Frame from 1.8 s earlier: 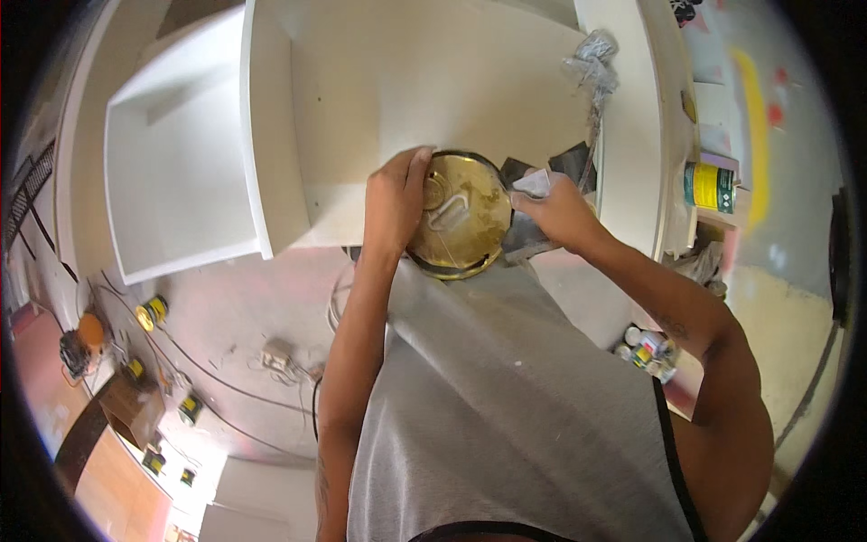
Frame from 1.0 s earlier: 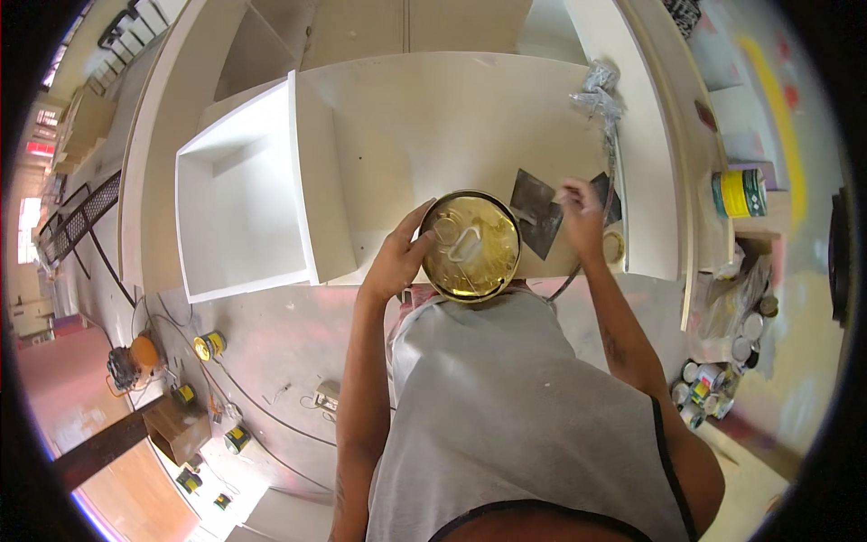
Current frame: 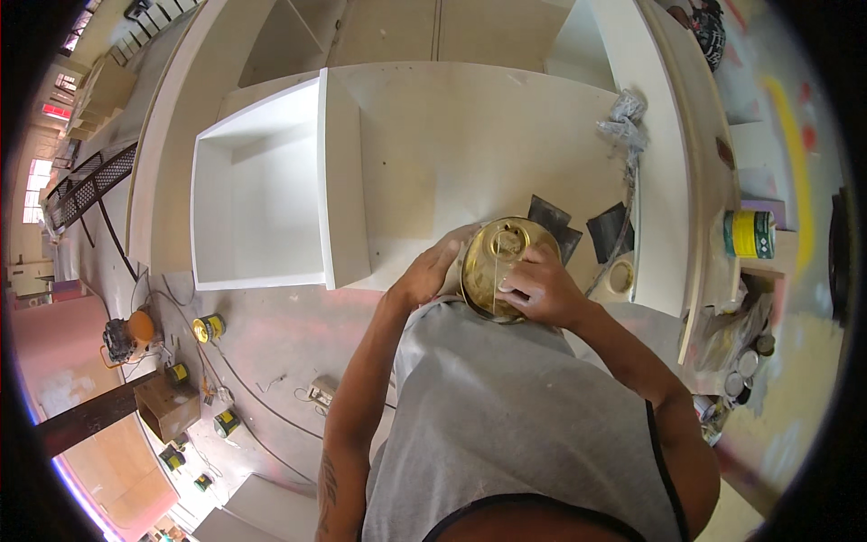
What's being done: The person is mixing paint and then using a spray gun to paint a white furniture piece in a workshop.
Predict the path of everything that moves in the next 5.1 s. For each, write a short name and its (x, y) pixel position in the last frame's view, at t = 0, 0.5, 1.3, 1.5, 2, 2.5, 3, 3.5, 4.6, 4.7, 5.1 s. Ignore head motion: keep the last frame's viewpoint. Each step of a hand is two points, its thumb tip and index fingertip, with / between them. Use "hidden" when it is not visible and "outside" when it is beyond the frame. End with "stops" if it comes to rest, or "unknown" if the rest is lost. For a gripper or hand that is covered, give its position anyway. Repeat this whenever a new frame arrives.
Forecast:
open-top metal paint can: (477, 257) (489, 234) (509, 254) (509, 256) (506, 249) (512, 244) (525, 243) (487, 236) (409, 536) outside outside
gold metal can lid: (508, 268) (509, 267) (571, 330) (567, 331) (533, 308) (552, 304) (567, 282) (542, 233) (407, 499) (402, 524) outside
left hand: (459, 237)/(471, 228) (485, 210)/(491, 209) (474, 228)/(490, 204) (473, 227)/(490, 203) (470, 224)/(484, 199) (474, 217)/(484, 191) (504, 233)/(499, 205) (463, 244)/(445, 225) (420, 527)/(406, 526) outside outside
right hand: (502, 295)/(515, 292) (508, 299)/(514, 297) (558, 348)/(572, 310) (572, 345)/(577, 311) (518, 314)/(523, 290) (566, 323)/(569, 316) (575, 269)/(586, 256) (536, 228)/(538, 227) (396, 503)/(391, 498) (394, 526)/(391, 523) outside

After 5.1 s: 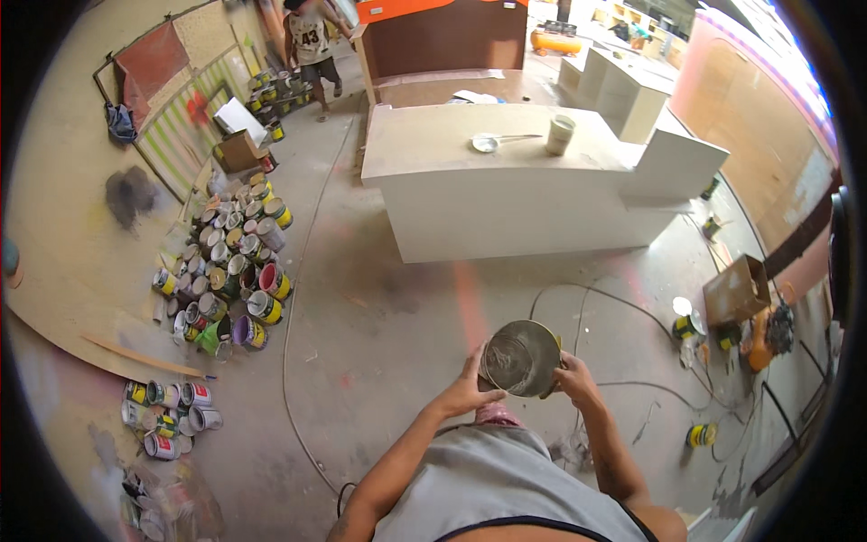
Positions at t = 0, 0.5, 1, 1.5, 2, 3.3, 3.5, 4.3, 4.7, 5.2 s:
open-top metal paint can: (520, 359) (484, 180) (439, 125) (433, 120) stops
gold metal can lid: (551, 383) (520, 197) (466, 138) (465, 125) stops
white plastic jar: (559, 134) (559, 134) (559, 134) (559, 134) (563, 139) (509, 89) (489, 83) (475, 66) (490, 73) (513, 90)
left hand: (506, 393)/(482, 342) (436, 298)/(424, 293) (423, 250)/(426, 269) (424, 240)/(427, 252) (509, 189)/(512, 194) (452, 157)/(460, 149) (474, 109)/(488, 83) (471, 69)/(490, 46) (487, 79)/(508, 56) (517, 94)/(526, 90)
right hand: (551, 372)/(543, 360) (517, 190)/(507, 188) (464, 131)/(463, 136) (488, 127)/(489, 138) (558, 159)/(580, 150) (515, 107)/(507, 92) (497, 98)/(486, 82) (482, 83)/(474, 70) (496, 90)/(492, 81) (517, 103)/(516, 99)

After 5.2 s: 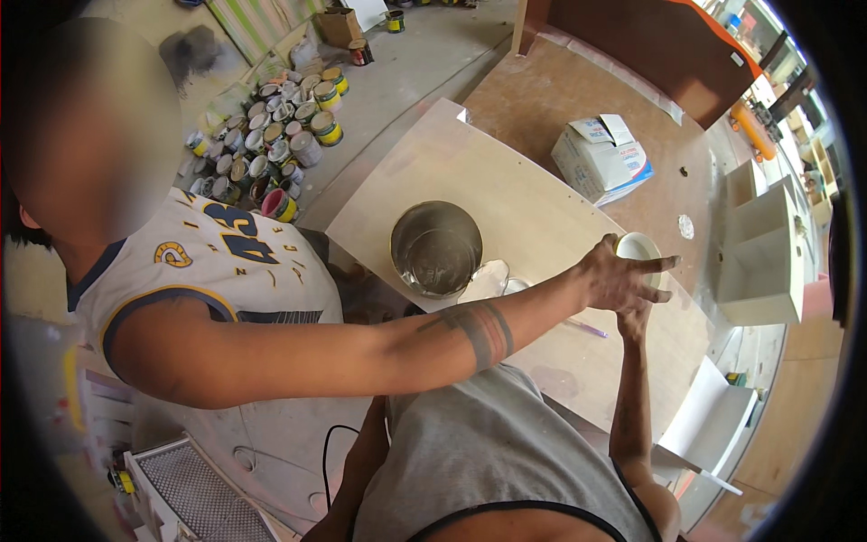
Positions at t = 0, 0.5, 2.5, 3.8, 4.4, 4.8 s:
white plastic jar: (637, 255) (613, 274) (593, 290) stops
left hand: (625, 287)/(642, 297) (604, 307)/(629, 311) (343, 313)/(337, 307) (377, 363)/(382, 362) outside outside
right hand: (614, 293)/(630, 265) (593, 306)/(608, 283) (614, 344)/(626, 335) (617, 346)/(627, 341) unknown

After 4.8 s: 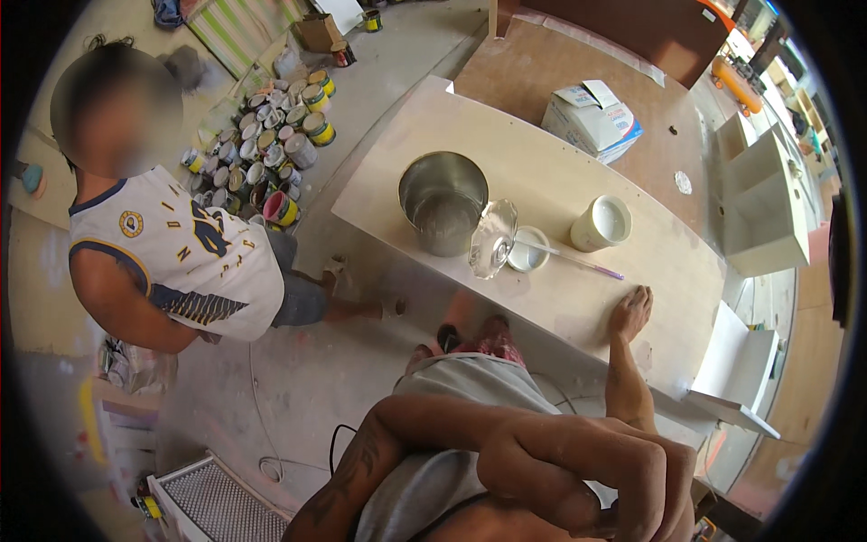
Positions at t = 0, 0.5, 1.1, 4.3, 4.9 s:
left hand: (582, 524)/outside (561, 521)/outside (579, 530)/outside (412, 358)/(412, 355) (414, 360)/(415, 360)

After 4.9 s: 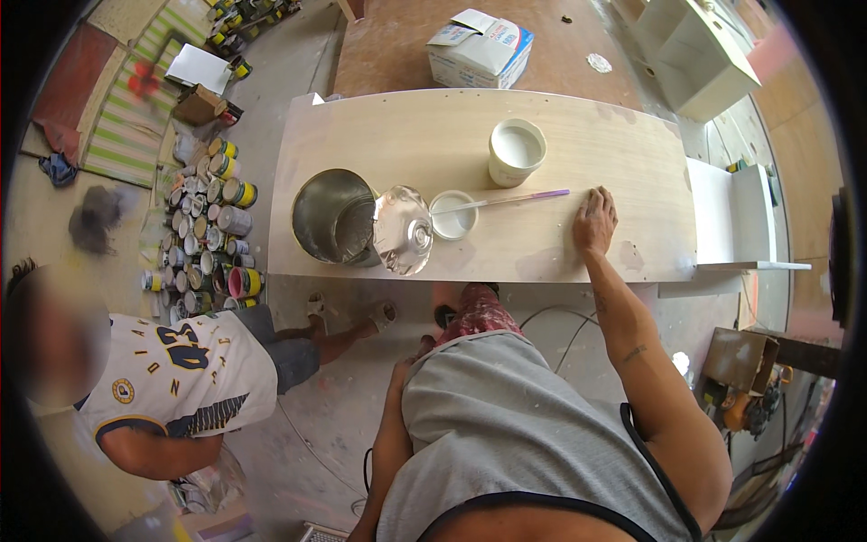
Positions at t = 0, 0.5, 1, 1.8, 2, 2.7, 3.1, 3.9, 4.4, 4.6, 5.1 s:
left hand: (419, 359)/(421, 358) (419, 360)/(420, 359) (422, 361)/(424, 358) (413, 363)/(419, 361) (411, 367)/(415, 364) (404, 328)/(417, 330) (490, 249)/(487, 241) (530, 218)/(521, 209) (533, 206)/(524, 196) (539, 209)/(529, 196) (532, 216)/(524, 205)
right hand: (586, 202)/(594, 190) (587, 202)/(595, 190) (589, 204)/(597, 192) (587, 205)/(597, 192) (587, 206)/(597, 193) (587, 220)/(597, 207) (580, 210)/(589, 196) unknown

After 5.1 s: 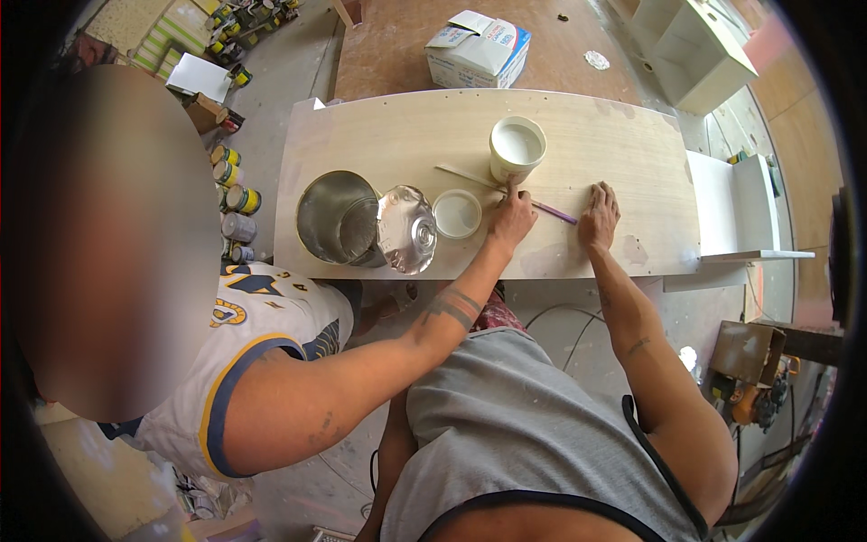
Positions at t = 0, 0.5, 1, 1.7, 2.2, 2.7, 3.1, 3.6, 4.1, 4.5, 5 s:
left hand: (531, 214)/(522, 203) (445, 246)/(490, 210) (455, 243)/(483, 204) (504, 139)/(550, 114) (485, 146)/(519, 137) (486, 159)/(511, 143) (480, 156)/(514, 127) (491, 174)/(556, 147) (473, 164)/(545, 146) (530, 214)/(544, 188) (483, 160)/(547, 142)

